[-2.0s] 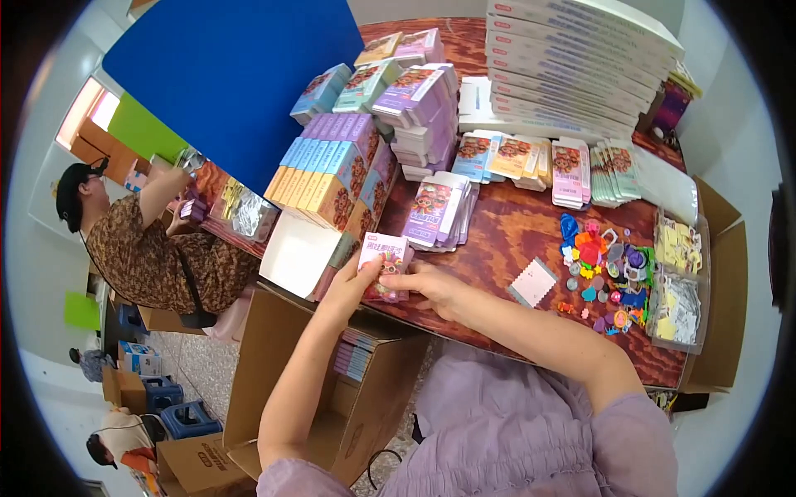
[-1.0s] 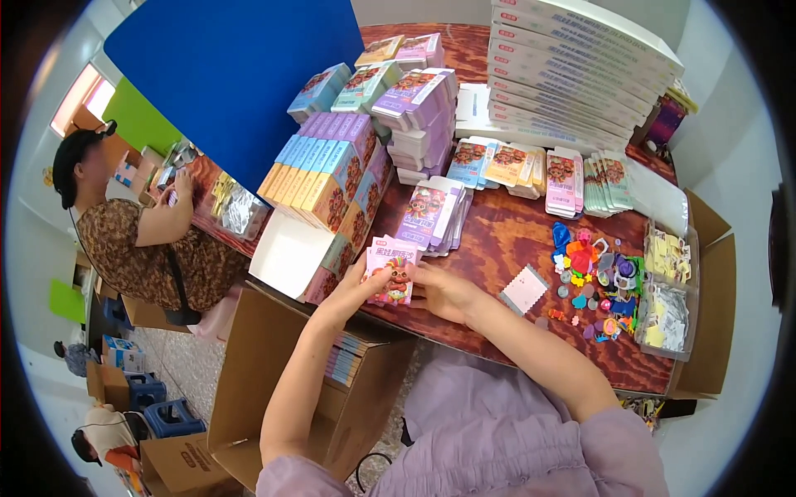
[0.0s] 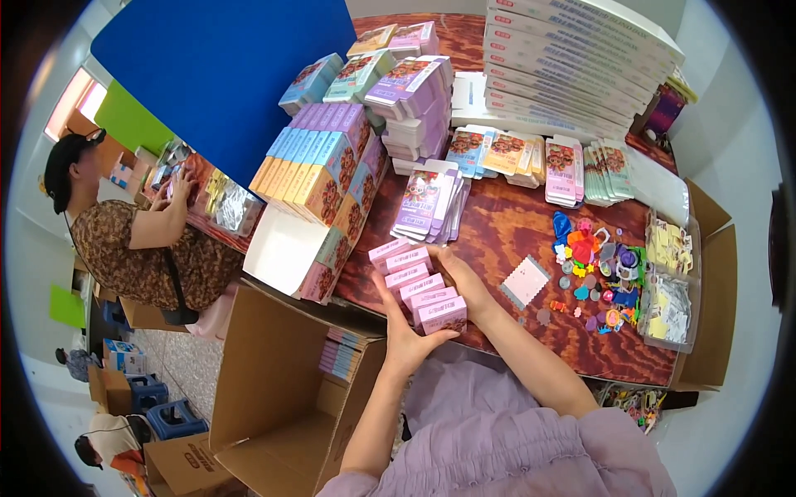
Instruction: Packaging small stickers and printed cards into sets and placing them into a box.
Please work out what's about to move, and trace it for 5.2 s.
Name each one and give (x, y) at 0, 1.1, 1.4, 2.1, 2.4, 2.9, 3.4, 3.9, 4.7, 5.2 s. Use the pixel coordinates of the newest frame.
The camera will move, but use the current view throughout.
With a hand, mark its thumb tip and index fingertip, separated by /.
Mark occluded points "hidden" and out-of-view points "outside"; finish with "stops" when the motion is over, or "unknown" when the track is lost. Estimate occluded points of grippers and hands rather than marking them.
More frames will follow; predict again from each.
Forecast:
row of small pink boxes: (418, 287) (247, 239) (268, 254) (277, 257) (276, 262) (276, 262) (272, 266) stops
left hand: (458, 332)/(375, 275) (296, 245)/(208, 245) (313, 268)/(229, 263) (234, 269)/(226, 254) (230, 286)/(231, 253) (231, 291)/(229, 264) (232, 298)/(230, 266) stops
right hand: (441, 246)/(410, 250) (216, 199)/(217, 214) (235, 210)/(237, 228) (254, 207)/(250, 232) (264, 219)/(259, 242) (256, 227)/(251, 253) (259, 221)/(251, 240) (264, 242)/(261, 240) (257, 217)/(250, 239) (251, 229)/(242, 248)

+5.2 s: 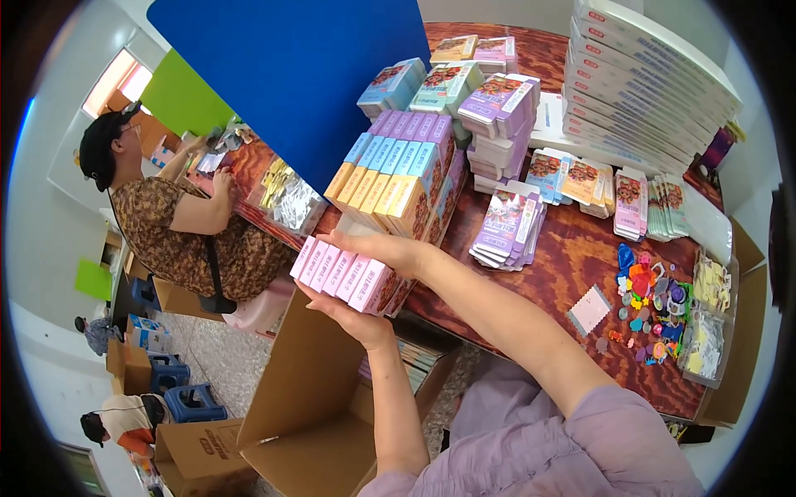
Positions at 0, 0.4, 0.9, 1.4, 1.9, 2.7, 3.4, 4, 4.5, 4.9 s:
bunch of flat green cartons: (673, 205) (673, 205) (673, 205) (673, 205) (673, 205) (654, 202) (665, 247) (611, 273) (567, 285) (561, 289)
left hand: (305, 307)/(302, 265) (307, 299)/(302, 265) (293, 296)/(295, 265) (438, 347)/(412, 309) (590, 320)/(593, 306) (636, 295)/(636, 276) (639, 258)/(640, 257) (592, 276)/(591, 265) (537, 297)/(536, 281) (550, 317)/(535, 290)
right hand: (331, 232)/(312, 249) (327, 239)/(316, 242) (324, 235)/(309, 254) (448, 292)/(438, 278) (666, 248)/(672, 242) (648, 216)/(671, 208) (671, 257)/(662, 240) (621, 293)/(611, 280) (588, 302)/(574, 285) (569, 311)/(559, 291)

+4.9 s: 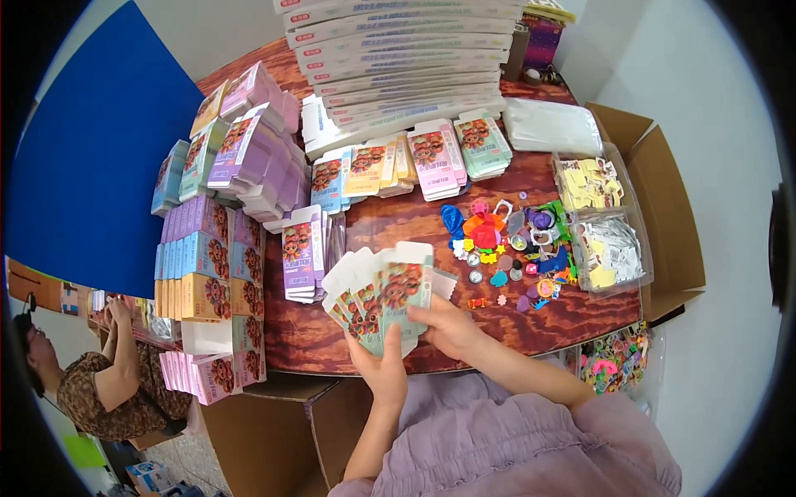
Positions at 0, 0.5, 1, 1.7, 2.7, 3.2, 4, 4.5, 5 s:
bunch of flat green cartons: (381, 296) (360, 331) (361, 314) (357, 323) (374, 311) (361, 308) stops
single green carton: hidden (480, 142) (480, 142) (442, 243) (364, 310) (351, 307) (406, 333) (385, 340) (413, 355)
left hand: (384, 326)/(358, 306) (359, 346)/(342, 330) (354, 336)/(331, 316) (423, 330)/(393, 295) (378, 345)/(355, 299) (375, 336)/(346, 299) (436, 373)/(389, 306) (411, 365)/(388, 327) (399, 362)/(402, 326)
right hand: (408, 307)/(394, 289) (491, 144)/(504, 141) (488, 139)/(507, 137) (468, 227)/(470, 232) (543, 292)/(543, 287) (535, 296)/(538, 287) (366, 388)/(358, 394) (417, 347)/(400, 343) (429, 346)/(435, 321)

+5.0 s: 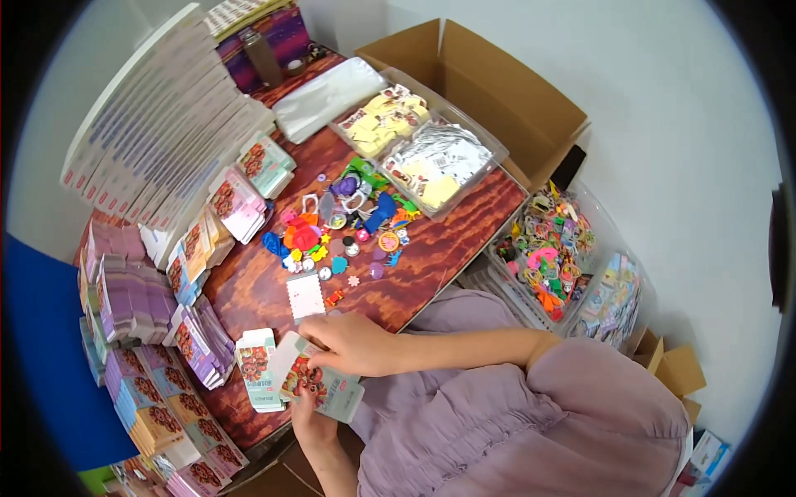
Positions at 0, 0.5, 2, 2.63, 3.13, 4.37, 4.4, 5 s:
single green carton: (317, 378) (262, 375) (245, 394) (297, 384) (308, 394) (340, 363) (340, 363) (348, 373)
stack of sticker cards: hidden hidden (623, 278) (441, 270) (256, 300) stops
left hand: (301, 392)/(296, 359) (247, 377)/(247, 337) (231, 393)/(227, 360) (297, 383)/(287, 362) (306, 391)/(304, 368) (333, 376)/(307, 358) (334, 376)/(308, 358) (338, 379)/(291, 357)
right hand: (314, 364)/(305, 341) (583, 285)/(582, 289) (621, 305)/(625, 304) (456, 268)/(430, 243) (280, 313)/(261, 300) (333, 342)/(324, 331) (332, 342)/(323, 331) (323, 341)/(323, 339)

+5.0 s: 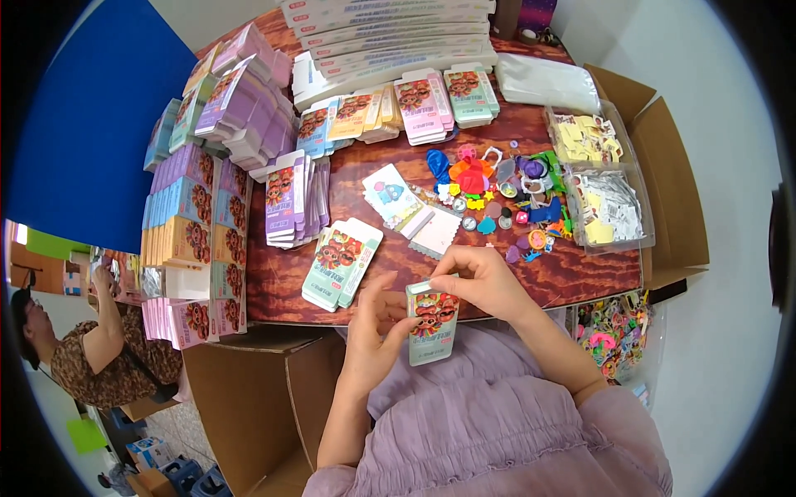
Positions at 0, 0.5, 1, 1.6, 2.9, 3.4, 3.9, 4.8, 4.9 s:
single green carton: (432, 323) (422, 328) (368, 281) (382, 282) (393, 281) (392, 279) (393, 279) (394, 283) (389, 284)
left hand: (414, 321)/(390, 273) (401, 312)/(397, 280) (404, 306)/(358, 258) (407, 309)/(370, 268) stops
right hand: (435, 281)/(434, 279) (431, 294)/(426, 287) (417, 254)/(417, 260) (459, 152)/(460, 148) (461, 158)/(467, 142) (472, 162)/(474, 155) (466, 152)/(461, 143) (442, 175)/(441, 170) (414, 194)/(420, 179)

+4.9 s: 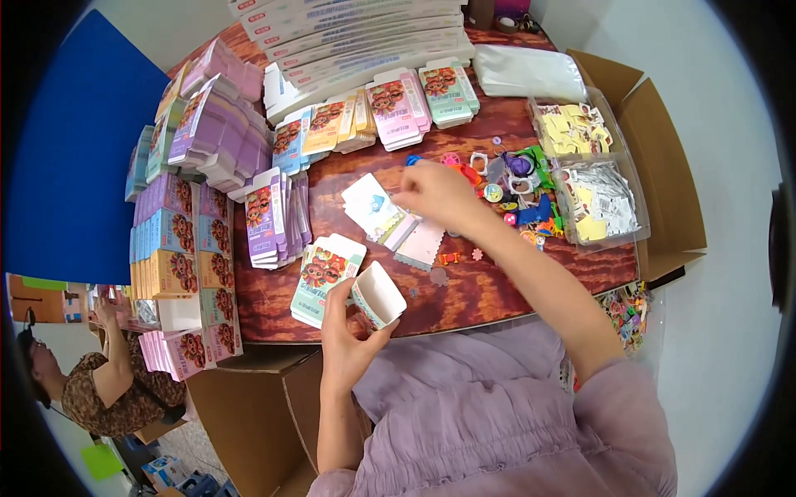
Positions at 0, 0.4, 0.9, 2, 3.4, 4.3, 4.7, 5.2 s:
single green carton: (377, 297) (366, 301) (375, 288) (391, 293) (421, 275) (414, 282) (437, 266) (440, 267)
blue printed sticker card: (372, 203) (381, 186) (379, 232) (406, 268) (430, 255) (422, 271) (447, 262) (454, 263)
red plastic toy: (456, 186) (456, 186) (456, 186) (456, 186) (448, 243) (425, 270) hidden hidden
left hand: (393, 321)/(359, 279) (386, 327)/(349, 287) (396, 305)/(352, 274) (415, 311)/(376, 270) (433, 298)/(401, 252) (426, 300)/(397, 259) (442, 293)/(420, 247) (454, 296)/(426, 249)
right hand: (397, 201)/(402, 184) (386, 198)/(392, 187) (389, 239)/(392, 179) (408, 275)/(421, 262) (448, 239)/(449, 230) (436, 275)/(427, 249) (500, 261)/(497, 243) (569, 183)/(570, 183)

